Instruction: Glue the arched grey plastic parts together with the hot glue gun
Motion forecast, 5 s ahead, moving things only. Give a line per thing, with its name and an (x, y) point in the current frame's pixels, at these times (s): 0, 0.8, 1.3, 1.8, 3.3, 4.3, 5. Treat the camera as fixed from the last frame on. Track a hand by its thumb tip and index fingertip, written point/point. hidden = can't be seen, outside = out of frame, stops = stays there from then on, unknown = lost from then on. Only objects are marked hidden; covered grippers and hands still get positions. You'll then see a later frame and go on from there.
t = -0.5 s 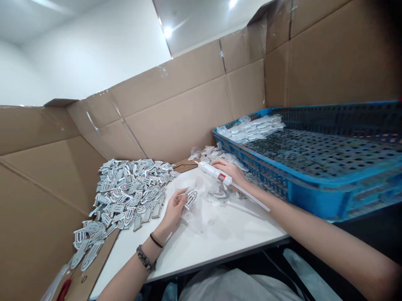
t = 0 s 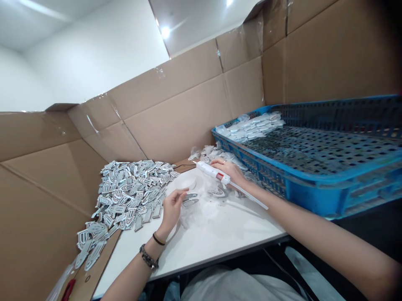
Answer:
white hot glue gun: (214, 172) (215, 166) stops
arched grey plastic part: (190, 201) (202, 221) stops
left hand: (186, 193)/(188, 195) outside (225, 222)/(229, 222) unknown

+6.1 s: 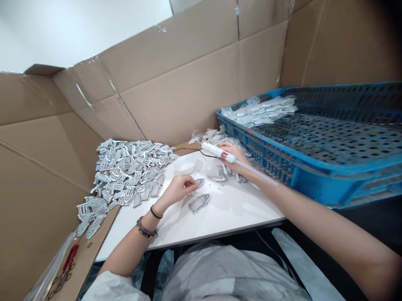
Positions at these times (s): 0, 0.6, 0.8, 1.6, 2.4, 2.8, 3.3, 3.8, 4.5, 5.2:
white hot glue gun: (219, 152) (219, 152) (219, 153) (216, 165) (215, 168) (217, 168) (216, 168) (216, 168) (218, 163) (216, 169)
arched grey plastic part: (198, 183) (194, 181) (187, 175) (184, 171) (183, 171) (184, 171) (185, 171) (185, 171) (188, 174) (184, 175)
left hand: (198, 187)/(196, 189) (197, 184)/(192, 185) (192, 173)/(190, 180) (194, 172)/(194, 172) (194, 174)/(193, 175) (194, 174)/(194, 175) (195, 172)/(196, 174) (195, 172)/(196, 174) (192, 175)/(189, 181) (190, 170)/(187, 173)
right hand: (219, 157)/(217, 158) (218, 157)/(217, 159) (217, 157)/(216, 159) (212, 170)/(214, 173) (216, 172)/(216, 174) (218, 171)/(221, 174) (216, 172)/(219, 174) (216, 172)/(217, 173) (213, 167)/(219, 170) (214, 173)/(215, 174)

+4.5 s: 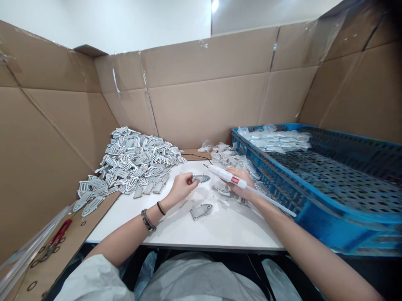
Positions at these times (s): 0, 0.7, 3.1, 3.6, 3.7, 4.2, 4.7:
arched grey plastic part: (202, 211) (202, 211) (202, 211) (198, 186) (195, 184) (193, 175) (198, 176)
left hand: (201, 181)/(196, 186) (201, 176)/(196, 178) (186, 182)/(190, 183) (204, 192)/(201, 187) (201, 185)/(197, 183) (198, 174)/(197, 176) (204, 179)/(200, 180)

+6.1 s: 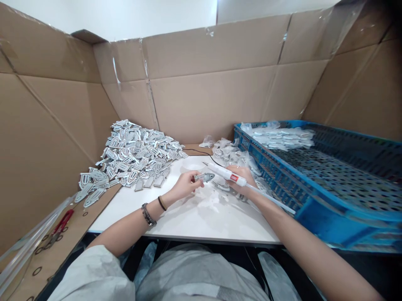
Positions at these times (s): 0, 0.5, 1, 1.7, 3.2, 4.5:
white hot glue gun: (227, 174) (228, 175) (227, 176) (226, 177) (224, 173) (232, 164)
arched grey plastic part: (204, 177) (196, 171) (200, 174) (201, 175) (176, 170) (178, 173)
left hand: (206, 181)/(203, 181) (199, 170)/(195, 173) (203, 173)/(200, 173) (203, 172)/(200, 174) (175, 166)/(171, 172) (221, 184)/(210, 190)

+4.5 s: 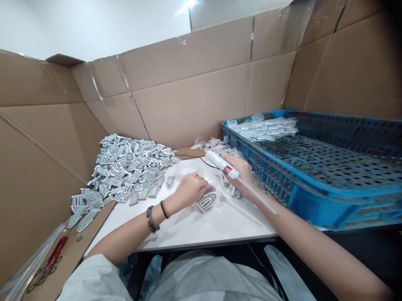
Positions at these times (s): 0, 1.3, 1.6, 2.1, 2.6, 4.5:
small clear plastic bag: (205, 201) (203, 195) (197, 187) (200, 192) (205, 198) hidden
arched grey plastic part: (207, 200) (200, 191) (196, 183) (199, 197) (203, 196) (196, 187)
arched grey plastic part: (207, 203) (200, 193) (196, 186) (199, 200) (202, 199) (207, 203)
left hand: (213, 186)/(204, 193) (193, 192)/(195, 193) (191, 183)/(195, 186) (192, 178)/(196, 182) (200, 202)/(200, 198) (262, 249)/(261, 251)

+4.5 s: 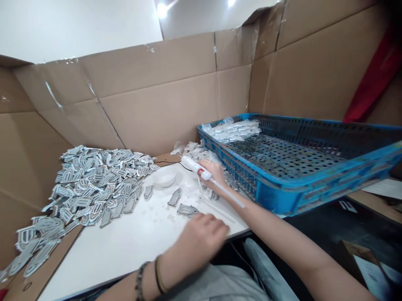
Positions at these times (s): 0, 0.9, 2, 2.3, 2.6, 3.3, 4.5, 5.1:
arched grey plastic part: (187, 210) (178, 209) (174, 204) stops
left hand: (236, 248)/(237, 250) (173, 210)/(172, 207) (167, 177)/(169, 178) (167, 178)/(169, 175) (167, 180)/(171, 177) (166, 166)/(165, 168) (169, 192)/(170, 191) (169, 196)/(173, 204)

